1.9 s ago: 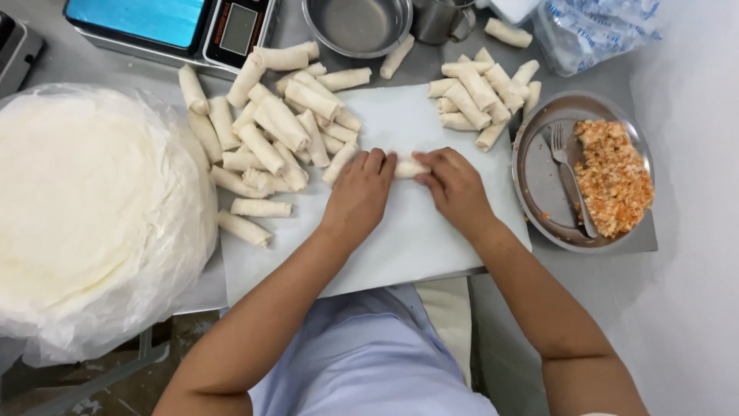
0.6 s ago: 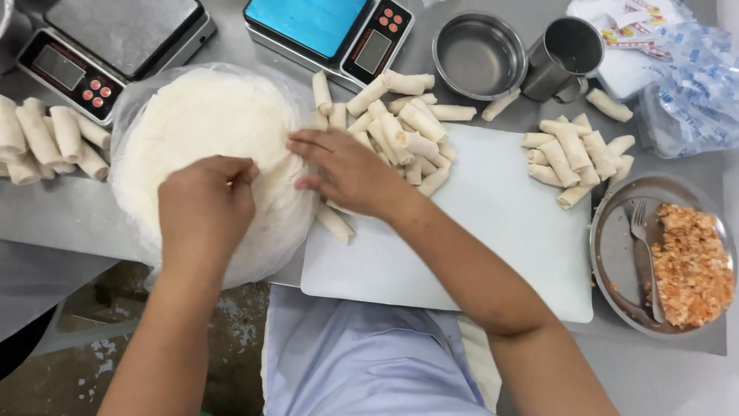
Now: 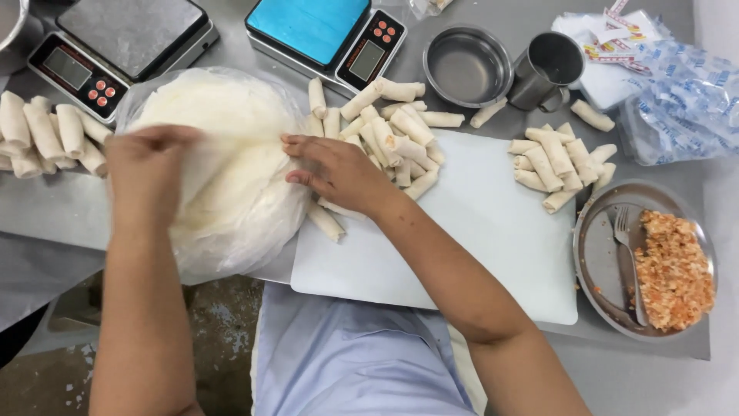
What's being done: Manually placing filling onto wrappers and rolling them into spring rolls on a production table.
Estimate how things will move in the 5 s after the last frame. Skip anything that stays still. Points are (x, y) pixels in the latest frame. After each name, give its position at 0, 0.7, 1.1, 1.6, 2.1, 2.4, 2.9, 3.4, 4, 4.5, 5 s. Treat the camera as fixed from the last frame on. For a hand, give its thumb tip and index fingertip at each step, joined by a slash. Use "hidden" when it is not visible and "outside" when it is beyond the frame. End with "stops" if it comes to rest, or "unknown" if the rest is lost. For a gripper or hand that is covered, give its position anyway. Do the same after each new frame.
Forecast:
thin white spring roll wrapper: (225, 156) (289, 177) (279, 180) (448, 190) (416, 217) (417, 224) (506, 245) (470, 215) (455, 237) stops
thin white spring roll wrapper: hidden hidden hidden hidden hidden hidden (285, 165) (251, 161) stops
metal fork: (630, 261) (630, 261) (630, 261) (630, 261) (630, 261) (630, 261) (630, 261) (630, 261) (679, 270) (653, 304) (480, 266)
portion of orange filling: hidden hidden hidden hidden hidden hidden hidden hidden hidden (633, 282) (447, 255)
left hand: (178, 153)/(199, 134) (230, 162)/(218, 140) (250, 166)/(254, 161) (371, 214)/(423, 198) (381, 243)/(380, 233) (370, 242)/(374, 235) (380, 191)/(353, 120) (460, 270)/(486, 249) (472, 312)/(485, 283) (453, 297)/(474, 276) (431, 287)/(433, 286)
right hand: (289, 177)/(284, 153) (327, 125)/(326, 125) (267, 219)/(268, 190) (402, 213)/(405, 195) (403, 237)/(405, 229) (433, 229)/(432, 226) (521, 230)/(521, 210) (552, 233)/(541, 225) (681, 327)/(683, 282) (648, 362)/(652, 324) (513, 293)/(491, 273)

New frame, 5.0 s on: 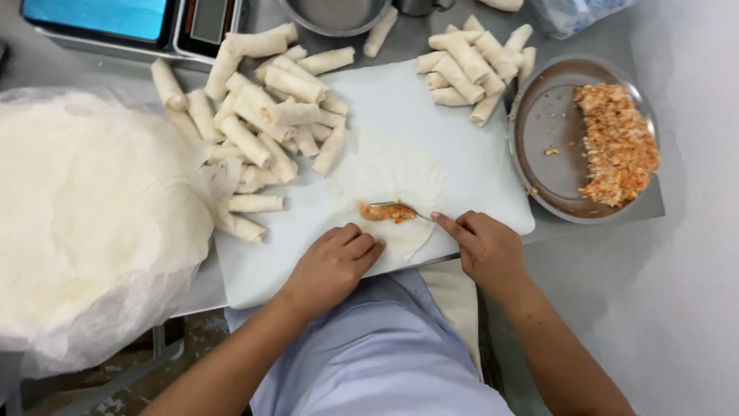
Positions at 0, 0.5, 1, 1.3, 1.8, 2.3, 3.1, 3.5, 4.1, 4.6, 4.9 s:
thin white spring roll wrapper: (387, 194) (394, 173) (385, 181) (392, 179) (381, 169) (380, 167) (380, 159) (383, 148) (388, 167) (480, 5) (481, 1)
thin white spring roll wrapper: (127, 191) (127, 191) (127, 191) (127, 191) (127, 191) (127, 191) (127, 191) (127, 191) (127, 191) (113, 181) (355, 242)
metal fork: (418, 215) (587, 157) stops
portion of orange filling: (385, 213) (389, 204) (394, 196) (397, 191) hidden hidden hidden hidden hidden hidden hidden
left hand: (375, 254)/(377, 252) (387, 206)/(406, 188) (383, 220)/(400, 204) (368, 212)/(383, 190) (389, 220)/(392, 187) (387, 226)/(390, 189) (366, 187)/(373, 171) (356, 163)/(364, 146) (373, 181)/(367, 136) (177, 242)/(183, 221) (325, 227)/(322, 218)
right hand: (462, 228)/(434, 216) (520, 212)/(530, 206) (410, 212)/(413, 201) (414, 188)/(440, 199) (428, 163)/(407, 124) (388, 189)/(358, 113) (397, 177)/(387, 165) (394, 155)/(396, 139) (389, 189)/(390, 135) (430, 93)/(460, 11) (341, 218)/(347, 213)

